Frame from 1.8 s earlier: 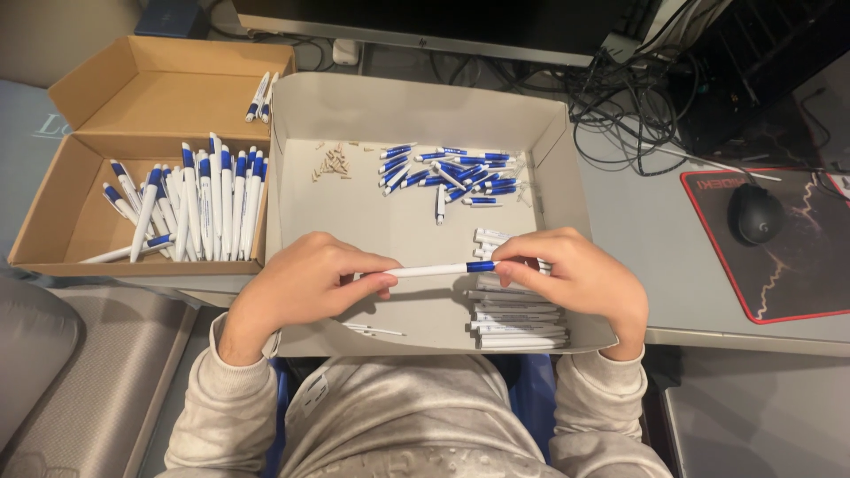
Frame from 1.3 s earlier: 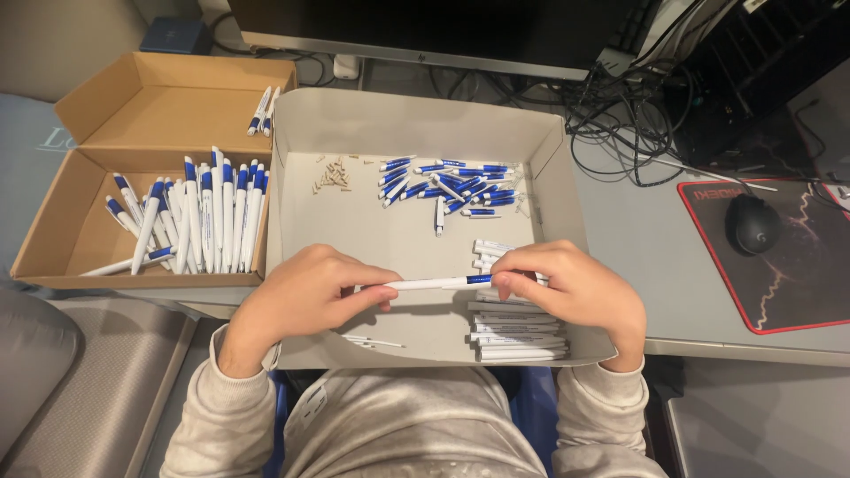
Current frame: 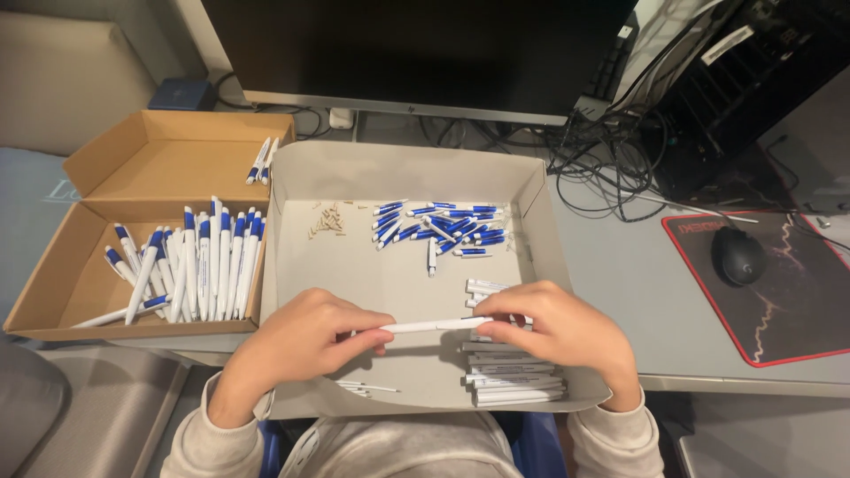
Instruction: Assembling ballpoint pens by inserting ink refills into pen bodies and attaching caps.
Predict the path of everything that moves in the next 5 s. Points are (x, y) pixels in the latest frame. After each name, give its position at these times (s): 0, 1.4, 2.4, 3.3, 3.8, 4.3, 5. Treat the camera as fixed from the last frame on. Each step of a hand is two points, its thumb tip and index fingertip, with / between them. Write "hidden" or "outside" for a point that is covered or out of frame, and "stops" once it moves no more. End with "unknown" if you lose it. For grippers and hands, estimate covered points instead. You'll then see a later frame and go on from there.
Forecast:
assembled white and blue pen: (428, 325) (211, 256) stops
thin white ink refill: (368, 386) (368, 386) (368, 386) (368, 386) (361, 385) (365, 372) (373, 301)
left hand: (381, 337)/(408, 329) (224, 276)/(228, 243) (229, 296)/(235, 273) (333, 367)/(341, 354) (325, 382)/(328, 380) (334, 378)/(335, 373) (353, 311)/(349, 312)
right hand: (480, 326)/(478, 328) (488, 327)/(485, 335) (493, 322)/(489, 328) (496, 323)/(487, 329) (495, 321)/(490, 327) (496, 319)/(490, 326) (513, 245)/(513, 246)

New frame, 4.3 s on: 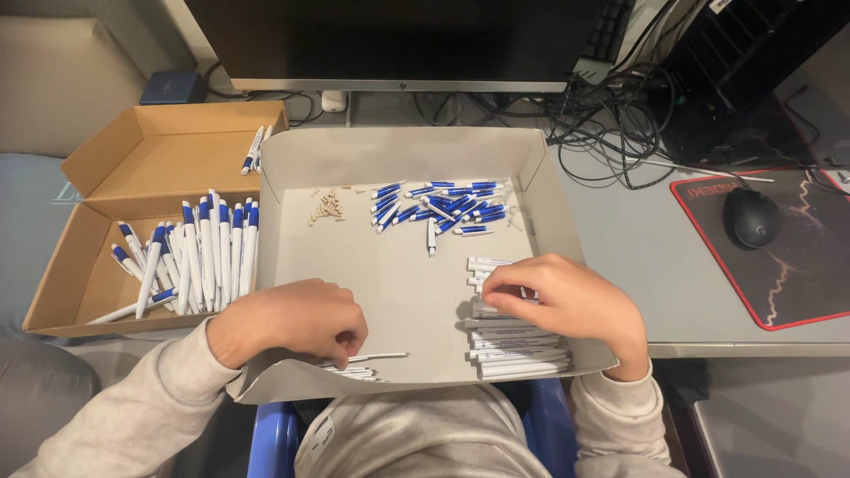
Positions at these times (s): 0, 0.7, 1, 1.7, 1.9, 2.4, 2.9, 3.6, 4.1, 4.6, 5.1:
thin white ink refill: (364, 357) (368, 287) (370, 290) (373, 294) (375, 293) stops
small metal spring: hidden hidden hidden hidden hidden (456, 232) (415, 273) (407, 280) stops
left hand: (337, 363)/(339, 358) (352, 298)/(349, 298) (354, 299)/(348, 301) (358, 302)/(353, 305) (358, 301)/(361, 300) (360, 301)/(365, 298) (362, 300)/(368, 299) stops
right hand: (494, 298)/(489, 305) (513, 222)/(513, 222) (511, 220)/(512, 217) (513, 217)/(509, 220) (508, 216)/(506, 217) (477, 237)/(459, 237) (432, 268)/(419, 272) (421, 280)/(409, 286) (418, 277)/(406, 286) (421, 282)/(403, 284) (420, 278)/(412, 278)

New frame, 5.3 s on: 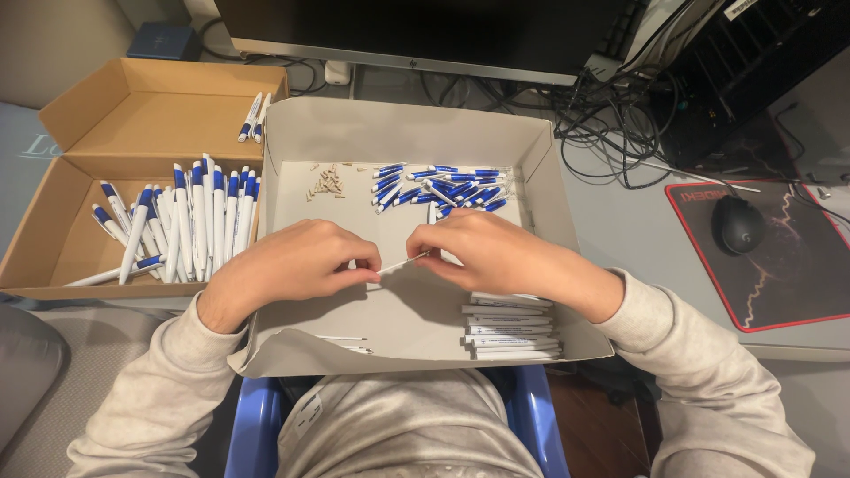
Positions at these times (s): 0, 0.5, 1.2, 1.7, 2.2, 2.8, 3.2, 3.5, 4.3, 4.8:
thin white ink refill: (385, 270) (387, 275) (388, 268) (388, 270) (389, 269) (395, 265) (410, 261) hidden hidden hidden
white pen barrel: (502, 249) (502, 249) (502, 249) (489, 254) (465, 252) (453, 260) (439, 265) (440, 261) stops
left hand: (368, 276)/(370, 279) (376, 281)/(365, 288) (368, 274)/(367, 277) (369, 275)/(362, 282) (371, 274)/(362, 281) (380, 267)/(367, 268) (387, 285)/(393, 243) (364, 237)/(373, 227) outside/(115, 471) unknown
right hand: (425, 260)/(416, 261) (418, 259)/(434, 267) (480, 246)/(483, 246) (480, 241)/(483, 241) (458, 254)/(449, 251) (438, 263)/(423, 256) (438, 268)/(422, 264) (442, 267)/(427, 259) (444, 265)/(433, 262) (444, 265)/(434, 261)

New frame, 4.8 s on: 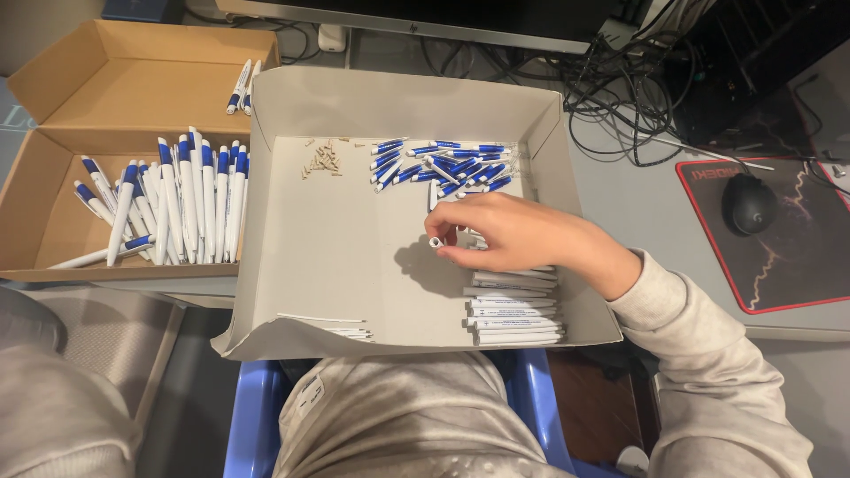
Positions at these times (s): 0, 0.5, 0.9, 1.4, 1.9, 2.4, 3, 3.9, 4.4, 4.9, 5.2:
white pen barrel: (437, 244) (439, 245) (439, 252) (438, 255) (439, 254) (438, 255) (436, 253) (436, 253) (435, 253) (435, 258) (435, 267)
small metal spring: hidden hidden hidden hidden hidden hidden (438, 227) (439, 240) (437, 239) (435, 249) hidden
right hand: (445, 250)/(434, 245) (446, 251)/(436, 245) (444, 252)/(432, 245) (445, 256)/(437, 245) (445, 252)/(433, 250) (442, 251)/(435, 253) (444, 251)/(431, 253) (443, 251)/(437, 255) (444, 251)/(424, 250) (442, 259)/(422, 260) (442, 262)/(424, 262)

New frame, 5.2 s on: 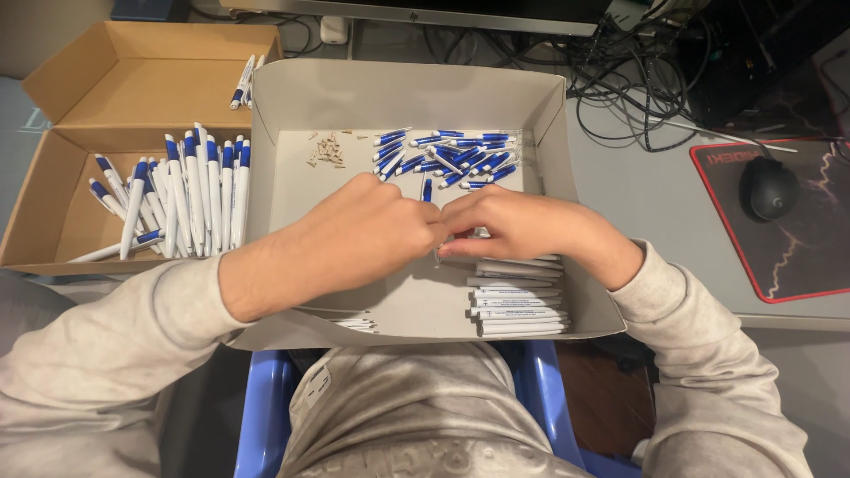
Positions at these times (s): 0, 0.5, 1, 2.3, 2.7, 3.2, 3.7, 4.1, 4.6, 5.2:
white pen barrel: (436, 256) (436, 258) (436, 260) (422, 246) stops
blue and white pen cap: (426, 190) (426, 190) (426, 190) (426, 190) (426, 190) (421, 201) (425, 208) (429, 208) (433, 186) (418, 215)
left hand: (411, 228)/(410, 242) (410, 229)/(417, 240) (406, 231)/(416, 237) (422, 230)/(411, 233) (416, 228)/(417, 228) (417, 233)/(423, 228) (417, 235)/(426, 225) (416, 237)/(427, 224) (417, 237)/(428, 227) (424, 239)/(404, 241)
right hand: (443, 251)/(425, 252) (440, 250)/(432, 257) (439, 253)/(425, 256) (458, 200)/(448, 198) (468, 181)/(457, 177) (438, 202)/(426, 196) (445, 217)/(435, 207) (443, 217)/(434, 206) (453, 179)/(448, 174) (452, 201)/(437, 194)

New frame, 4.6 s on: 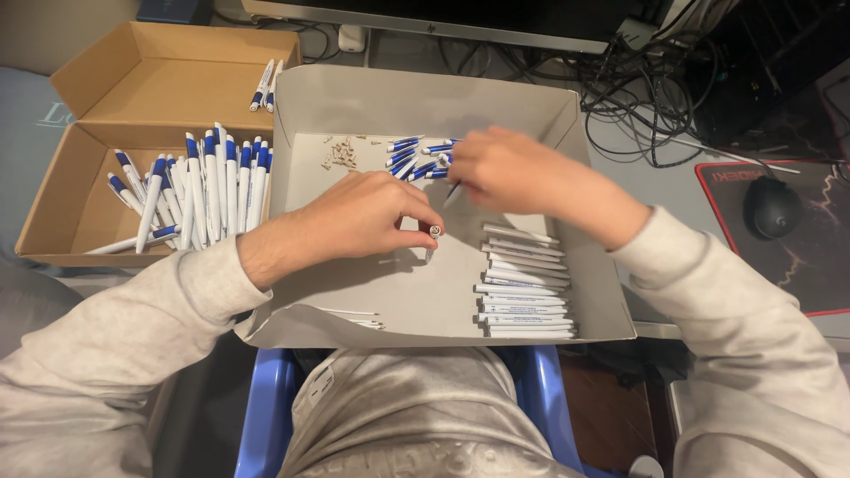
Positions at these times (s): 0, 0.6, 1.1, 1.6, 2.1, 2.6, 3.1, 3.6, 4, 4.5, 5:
white pen barrel: (433, 242) (432, 247) (432, 248) (431, 248) (421, 205) (423, 221) (422, 221) (413, 230) (412, 246) (409, 230) (411, 238)
blue and white pen cap: (453, 193) (454, 218) (448, 222) (443, 224) (458, 196) (464, 228) (462, 225) (473, 228) (464, 249) (468, 232) (476, 233)
left hand: (431, 242)/(442, 233) (438, 245)/(417, 245) (438, 248)/(423, 247) (441, 246)/(411, 246) (430, 209)/(410, 207) (438, 231)/(439, 219) (433, 224)/(438, 228) (398, 242)/(437, 233) (391, 245)/(404, 251) (366, 237)/(392, 225) (374, 250)/(400, 237)
right hand: (466, 187)/(461, 182) (471, 208)/(455, 201) (465, 210)/(447, 209) (459, 215)/(442, 214) (483, 196)/(467, 184) (489, 231)/(467, 222) (482, 226)/(463, 217) (505, 226)/(481, 212) (493, 249)/(483, 243) (504, 239)/(488, 228) (509, 236)/(495, 228)

